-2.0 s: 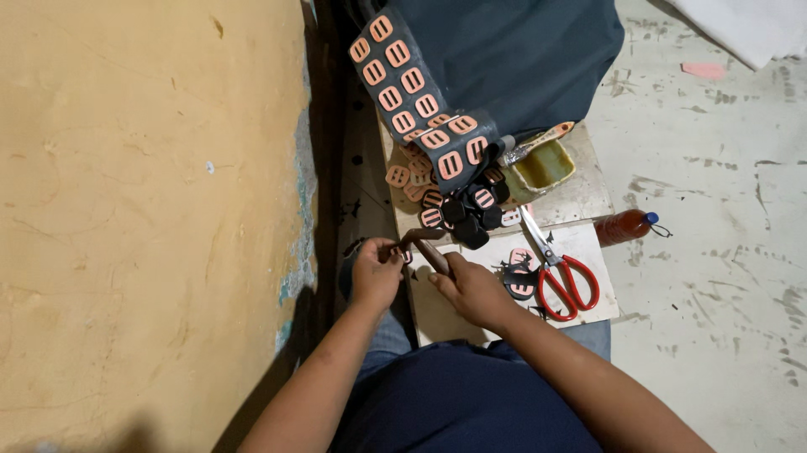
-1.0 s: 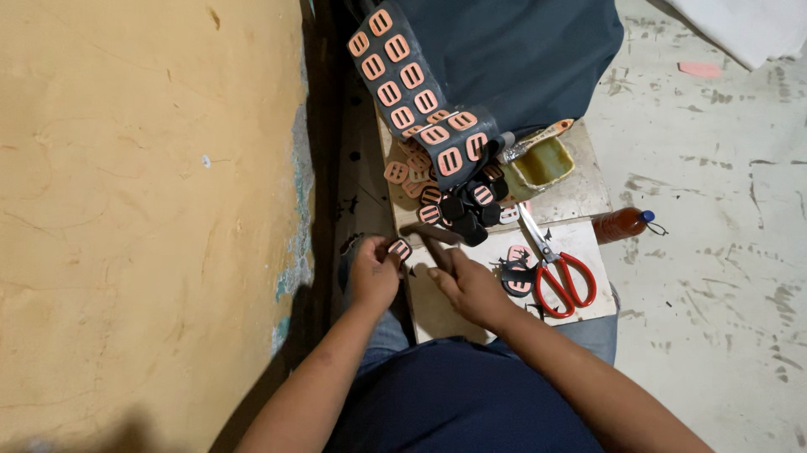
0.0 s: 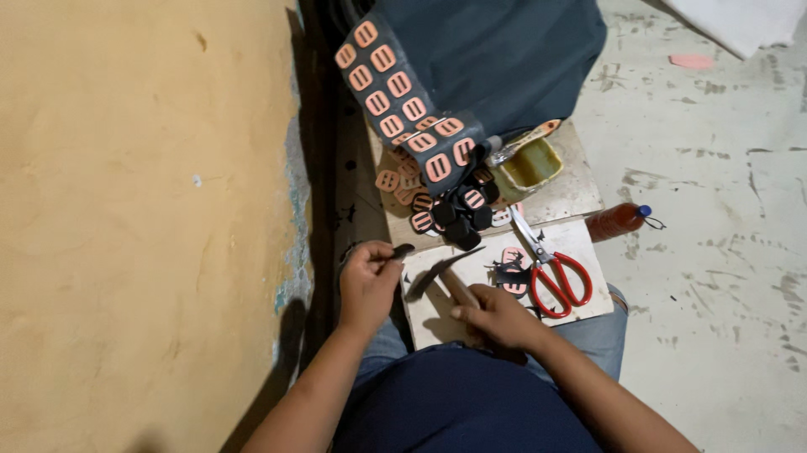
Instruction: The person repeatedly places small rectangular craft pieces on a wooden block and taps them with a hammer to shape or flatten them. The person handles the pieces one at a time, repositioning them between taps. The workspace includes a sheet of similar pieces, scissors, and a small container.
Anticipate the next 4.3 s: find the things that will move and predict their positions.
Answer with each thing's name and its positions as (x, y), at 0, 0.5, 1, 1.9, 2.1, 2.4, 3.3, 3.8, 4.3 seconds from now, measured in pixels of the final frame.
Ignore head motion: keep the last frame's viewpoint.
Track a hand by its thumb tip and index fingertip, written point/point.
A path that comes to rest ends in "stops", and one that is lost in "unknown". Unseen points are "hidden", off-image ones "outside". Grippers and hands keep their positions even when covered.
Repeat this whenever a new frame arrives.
wooden-handled hammer: (459, 291) (452, 299) (452, 297) (449, 283) (448, 281) (447, 277) (464, 289) (477, 299) (477, 299)
pink buckle with dark fabric backing: (401, 252) (421, 268) (474, 210) stops
pink buckle with dark fabric backing: (513, 286) (513, 286) (513, 286) hidden hidden hidden (469, 267) (463, 289) (455, 290)
left hand: (398, 260)/(391, 252) (416, 277)/(413, 265) (438, 230)/(433, 220) (435, 247)/(419, 249) (438, 250)/(420, 255) (437, 256)/(418, 265) (460, 280)/(470, 279) (460, 301)/(462, 272) (455, 299)/(458, 270)
right hand: (453, 310)/(455, 306) (451, 322)/(473, 312) (450, 318)/(472, 313) unknown

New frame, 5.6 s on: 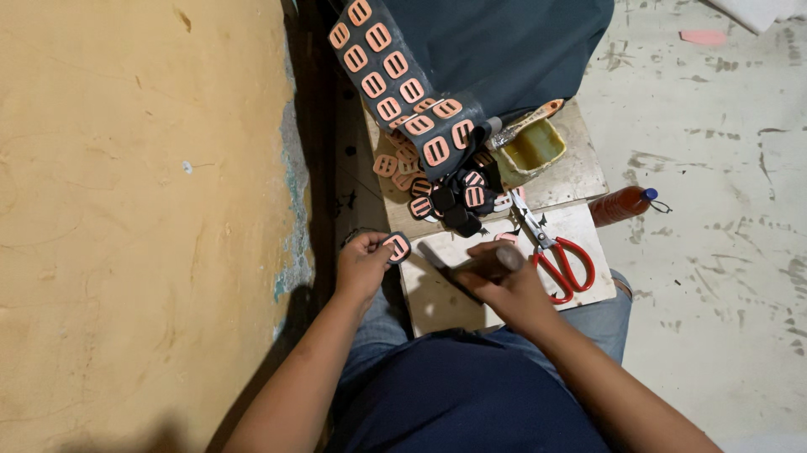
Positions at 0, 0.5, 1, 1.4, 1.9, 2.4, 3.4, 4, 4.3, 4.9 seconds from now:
wooden-handled hammer: (483, 267) (385, 191) (395, 204) (399, 202) (402, 198) (395, 198) (405, 209) (408, 210) (406, 201) (404, 209)
right hand: (462, 279)/(471, 257) (404, 226)/(412, 204) (414, 238)/(422, 218) (414, 237)/(422, 218) (416, 235)/(423, 216) (413, 234)/(420, 216) (415, 240)/(421, 224) stops

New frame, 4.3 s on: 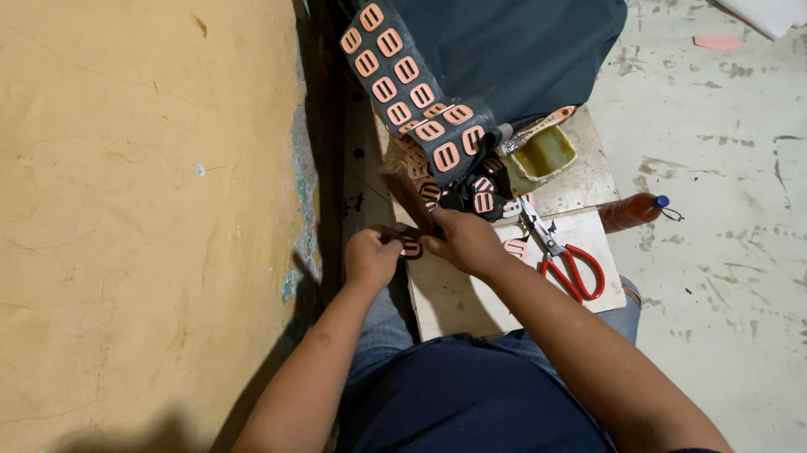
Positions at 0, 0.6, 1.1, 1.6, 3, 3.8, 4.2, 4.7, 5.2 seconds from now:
wooden-handled hammer: (415, 205) (412, 213) (411, 207) (417, 205) (415, 210) (409, 211) (414, 211) (421, 217) (423, 220)

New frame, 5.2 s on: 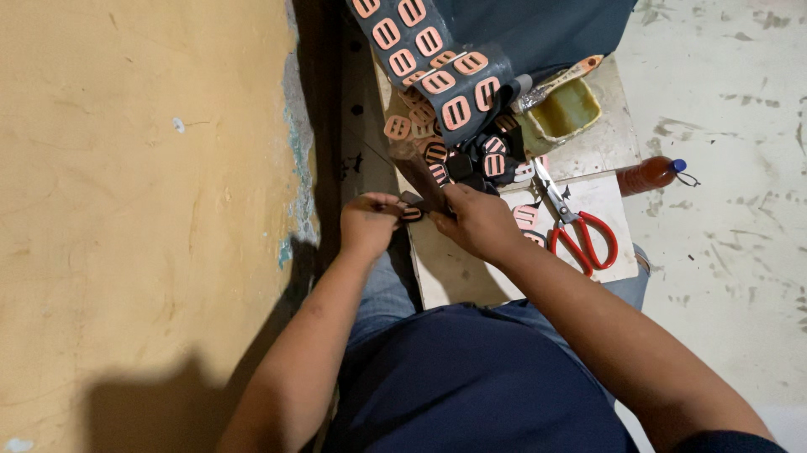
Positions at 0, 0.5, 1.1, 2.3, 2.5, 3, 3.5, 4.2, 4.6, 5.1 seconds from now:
wooden-handled hammer: (426, 184) (428, 176) (412, 170) (414, 182) (419, 187) (404, 183) (405, 185) (506, 223) (448, 240) (454, 218)
left hand: (401, 202)/(398, 199) (401, 204)/(402, 202) (401, 209)/(400, 202) (399, 211)/(396, 208) (404, 211)/(399, 208) (405, 213)/(400, 205) (407, 214)/(401, 209) (406, 216)/(406, 212) (412, 208)/(398, 205) (411, 216)/(390, 203)
right hand: (432, 218)/(443, 202) (432, 216)/(445, 201) (429, 212)/(437, 194) (430, 217)/(439, 198) (436, 219)/(448, 202) (431, 212)/(440, 196) (434, 216)/(441, 199) (490, 228)/(478, 188) (479, 235)/(453, 215) (444, 226)/(452, 206)

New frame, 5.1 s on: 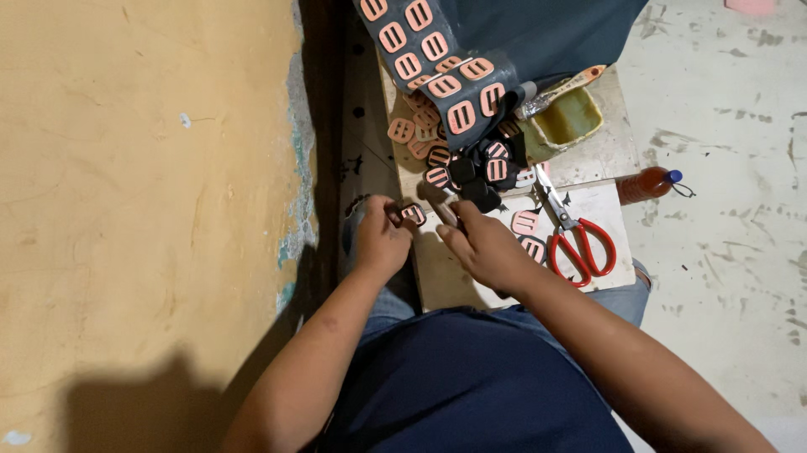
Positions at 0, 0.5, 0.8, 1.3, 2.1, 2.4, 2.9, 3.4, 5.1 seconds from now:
wooden-handled hammer: (454, 221) (442, 222) (446, 222) (444, 226) (447, 238) (455, 236) (526, 243) (522, 237) (488, 265)
pink buckle with dark fabric backing: (412, 215) (409, 218) (404, 219) (401, 220) (405, 220) (402, 219) (427, 218) (439, 197) (494, 159)
left hand: (411, 219)/(391, 205) (407, 217)/(401, 204) (404, 217)/(401, 209) (402, 219)/(401, 207) (400, 221)/(395, 215) (401, 222)/(397, 216) (428, 220)/(412, 193) (436, 193)/(430, 179) unknown
right hand: (444, 229)/(453, 210) (434, 233)/(447, 239) (436, 231)/(444, 235) (433, 235)/(446, 234) (435, 243)/(451, 245) (447, 243)/(454, 255) (517, 221)/(498, 228) (515, 214)/(498, 222) (473, 272)/(475, 275)

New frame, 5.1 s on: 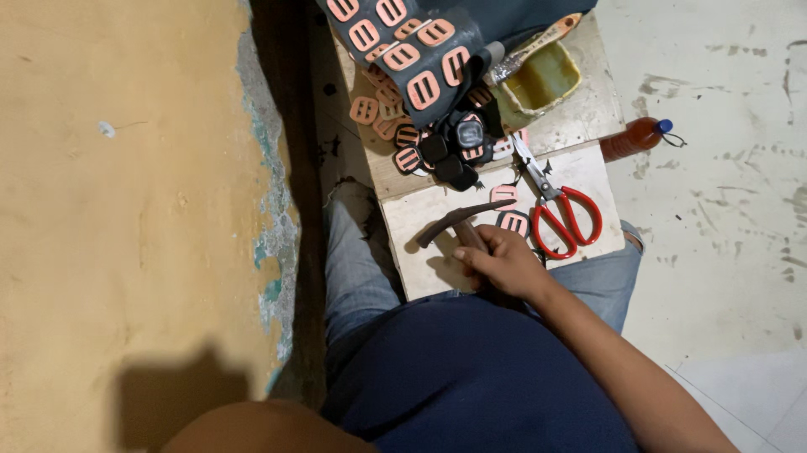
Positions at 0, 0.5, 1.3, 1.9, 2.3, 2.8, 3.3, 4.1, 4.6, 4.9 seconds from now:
wooden-handled hammer: (474, 243) (587, 213) (578, 226) (576, 221) (542, 216) (494, 244) (463, 204) (415, 137) (378, 164) (366, 158)
pink buckle with dark fabric backing: (512, 225) (512, 225) (500, 236) (485, 245) (466, 247) (403, 232) (388, 224) (391, 197) stops
right hand: (459, 252)/(463, 254) (573, 223)/(576, 193) (634, 231)/(584, 207) (552, 224)/(554, 212) (534, 218)/(518, 214) (481, 267)/(470, 266) (452, 240)/(452, 230) (414, 189)/(423, 158) (406, 196)/(416, 179) (402, 193)/(408, 176)

